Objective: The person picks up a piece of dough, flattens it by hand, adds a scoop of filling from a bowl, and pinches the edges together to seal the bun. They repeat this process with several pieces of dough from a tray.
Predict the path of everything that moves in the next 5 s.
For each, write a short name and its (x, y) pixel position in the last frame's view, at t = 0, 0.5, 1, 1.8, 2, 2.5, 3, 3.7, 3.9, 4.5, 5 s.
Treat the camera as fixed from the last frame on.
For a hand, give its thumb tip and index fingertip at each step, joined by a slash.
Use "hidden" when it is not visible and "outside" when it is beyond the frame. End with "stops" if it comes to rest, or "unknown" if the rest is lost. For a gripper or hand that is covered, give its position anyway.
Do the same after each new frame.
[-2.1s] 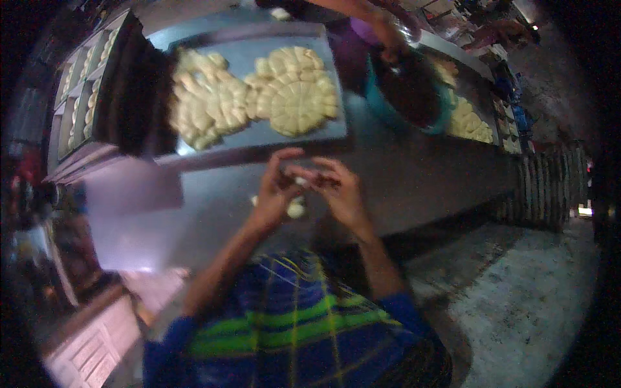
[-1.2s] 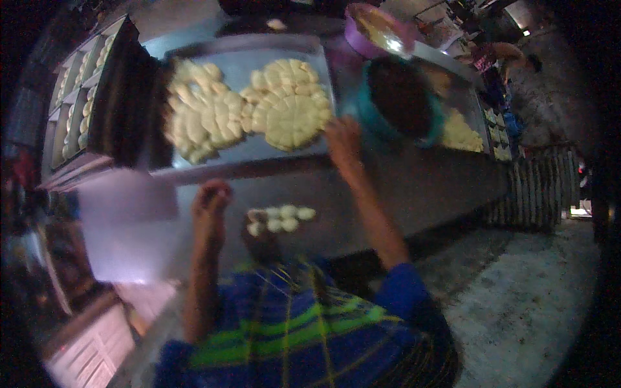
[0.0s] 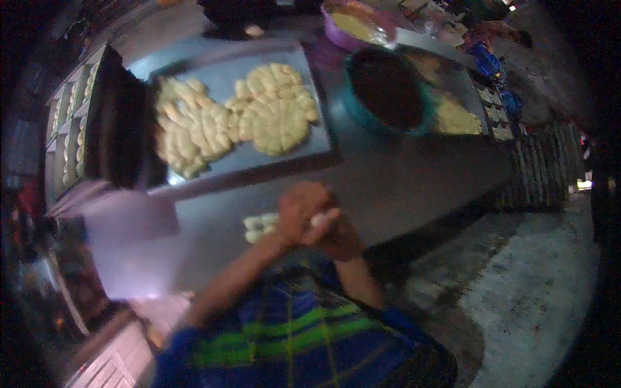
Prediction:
pale dough piece: (318, 219) (392, 110) (388, 121) (307, 185) (298, 186) (285, 193) (270, 201) (270, 198) (269, 197) (285, 207) (306, 213)
left hand: (336, 221)/(331, 201) (267, 198)/(269, 197) (240, 211)/(242, 212) (286, 191)/(305, 189) (272, 194)/(291, 189) (282, 203)/(280, 192) (261, 193)/(272, 191) (264, 198)/(265, 186) (262, 195)/(265, 187) (279, 210)/(280, 204) (310, 217)/(305, 181)
right hand: (330, 214)/(310, 197) (391, 111)/(386, 103) (392, 123)/(381, 119) (313, 197)/(309, 158) (310, 190)/(310, 160) (304, 208)/(298, 195) (284, 217)/(274, 202) (280, 203)/(279, 193) (281, 219)/(272, 205) (287, 205)/(290, 200) (318, 210)/(314, 201)

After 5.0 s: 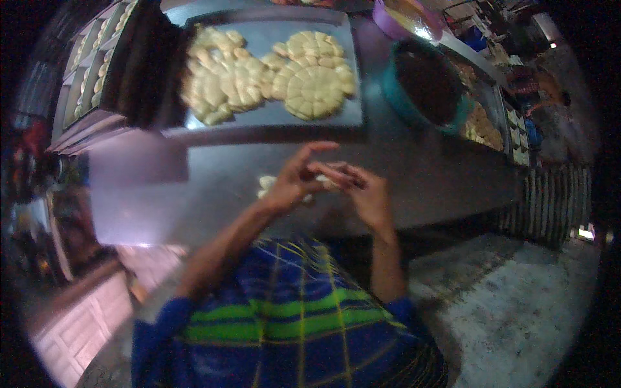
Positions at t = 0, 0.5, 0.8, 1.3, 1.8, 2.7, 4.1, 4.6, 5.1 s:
small filled dough bun: hidden hidden (306, 158) (299, 163) (304, 172) (317, 183) hidden hidden hidden
pale dough piece: (328, 181) (333, 200) hidden hidden hidden hidden hidden hidden hidden
bunch of round dough buns: (279, 189) (279, 189) (279, 189) (279, 189) (279, 189) (279, 189) (295, 188) (300, 193) (317, 186)
left hand: (332, 185)/(334, 147) (324, 181)/(328, 176) (302, 150)/(305, 149) (300, 161)/(299, 153) (295, 161)/(298, 160) (311, 182)/(310, 176) (269, 203)/(262, 173) (286, 198)/(295, 181) (308, 197)/(315, 180)
right hand: (340, 181)/(337, 171) (340, 203)/(337, 197) (324, 191)/(323, 181) (308, 178)/(312, 168) (311, 186)/(308, 171) (325, 178)/(325, 175) (318, 209)/(322, 191) (302, 208)/(304, 177) (328, 194)/(323, 176)

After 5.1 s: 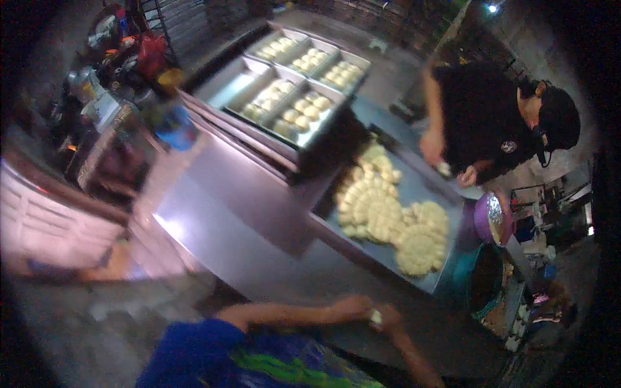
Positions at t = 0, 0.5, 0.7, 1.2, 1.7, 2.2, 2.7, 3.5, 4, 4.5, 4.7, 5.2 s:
bunch of round dough buns: (376, 317) (291, 163) (247, 87) (237, 83) (230, 80) stops
pale dough piece: hidden hidden hidden hidden hidden (362, 230) (416, 259) (467, 286) (463, 296) (427, 306) (401, 308) (372, 298)
left hand: (359, 319)/(371, 310) (298, 174)/(297, 166) (246, 93)/(240, 90) (237, 96)/(226, 84) (264, 216)/(264, 212) (302, 255)/(302, 253) (392, 338)/(392, 324) (342, 283)/(338, 283) (341, 296)/(339, 296) (395, 312)/(397, 312) (383, 301)/(387, 306) (366, 295)/(366, 288)
right hand: (371, 323)/(376, 309) (316, 183)/(307, 161) (263, 91)/(252, 80) (248, 89)/(231, 84) (356, 210)/(351, 206) (350, 228)/(355, 222) (387, 329)/(376, 324) (464, 288)/(466, 290) (461, 295)/(458, 288) (424, 313)/(436, 290) (400, 317)/(413, 295) (368, 314)/(371, 304)

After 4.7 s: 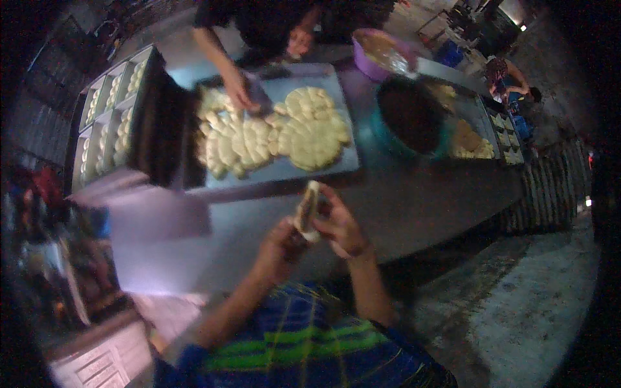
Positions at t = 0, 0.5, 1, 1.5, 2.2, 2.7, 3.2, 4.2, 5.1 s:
pale dough piece: (309, 210) (272, 221) (266, 240) (265, 231) (258, 233) (268, 239) (268, 230) stops
left hand: (287, 216)/(302, 216) (266, 223)/(265, 216) (263, 229)/(271, 229) (257, 236)/(261, 223) (252, 235)/(258, 226) (261, 240)/(261, 232) (244, 228)/(237, 209) (248, 171)/(236, 168) (309, 217)/(307, 210)
right hand: (316, 220)/(316, 188) (286, 237)/(275, 228) (283, 242)/(273, 233) (267, 237)/(272, 226) (259, 234)/(260, 224) (270, 237)/(272, 236) (276, 240)/(272, 227) (262, 203)/(262, 196) (287, 218)/(281, 210)

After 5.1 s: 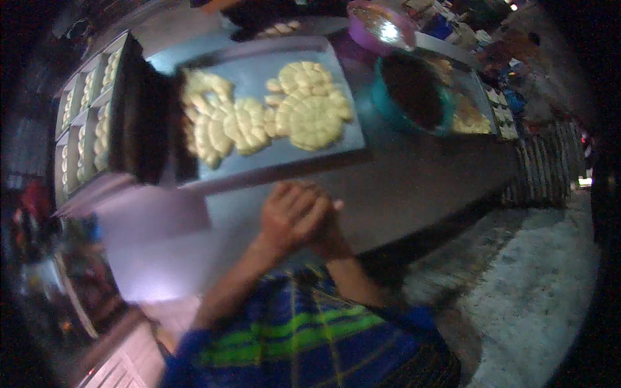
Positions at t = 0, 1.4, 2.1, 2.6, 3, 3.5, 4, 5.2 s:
pale dough piece: hidden (402, 115) (275, 201) (270, 231) (264, 217) (262, 215) (269, 224) (276, 229)
left hand: (322, 204)/(322, 197) (259, 210)/(266, 212) (257, 199)/(271, 197) (263, 223)/(269, 219) (258, 216)/(266, 207) (262, 219)/(265, 203) (265, 225)/(269, 217) (219, 158)/(210, 157)
right hand: (296, 205)/(288, 197) (400, 118)/(392, 105) (293, 213)/(286, 197) (289, 228)/(280, 217) (273, 228)/(263, 216) (275, 219)/(276, 208) (271, 224)/(273, 207) (287, 236)/(283, 226)

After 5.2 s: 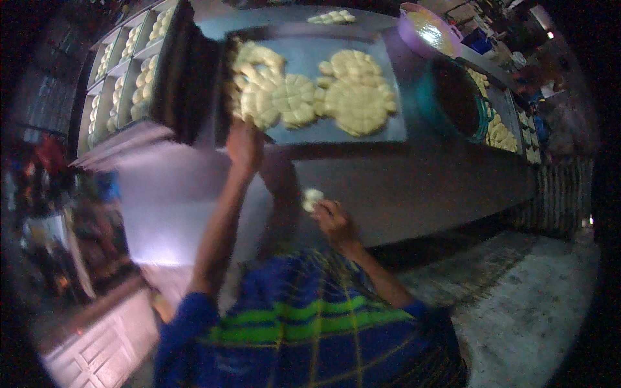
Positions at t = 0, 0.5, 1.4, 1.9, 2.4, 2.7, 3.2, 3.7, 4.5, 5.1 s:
pale dough piece: (248, 121) (294, 138) (383, 180) (448, 118) (437, 118) (348, 165) (318, 178) (319, 188) (317, 181) (315, 182)
left hand: (260, 129)/(252, 127) (286, 145)/(284, 142) (344, 183)/(353, 180) (263, 183)/(264, 182) (282, 190)/(286, 191) (321, 179)/(337, 179) (310, 184)/(308, 176) (310, 196)/(310, 189) (297, 179)/(318, 188) (300, 178)/(310, 181)
right hand: (318, 216)/(316, 205) (313, 173)/(317, 160) (392, 179)/(388, 164) (446, 119)/(441, 117) (437, 122)/(429, 104) (354, 179)/(352, 139) (332, 200)/(322, 186) (333, 192)/(326, 177) (328, 183)/(319, 180) (327, 184)/(325, 170)

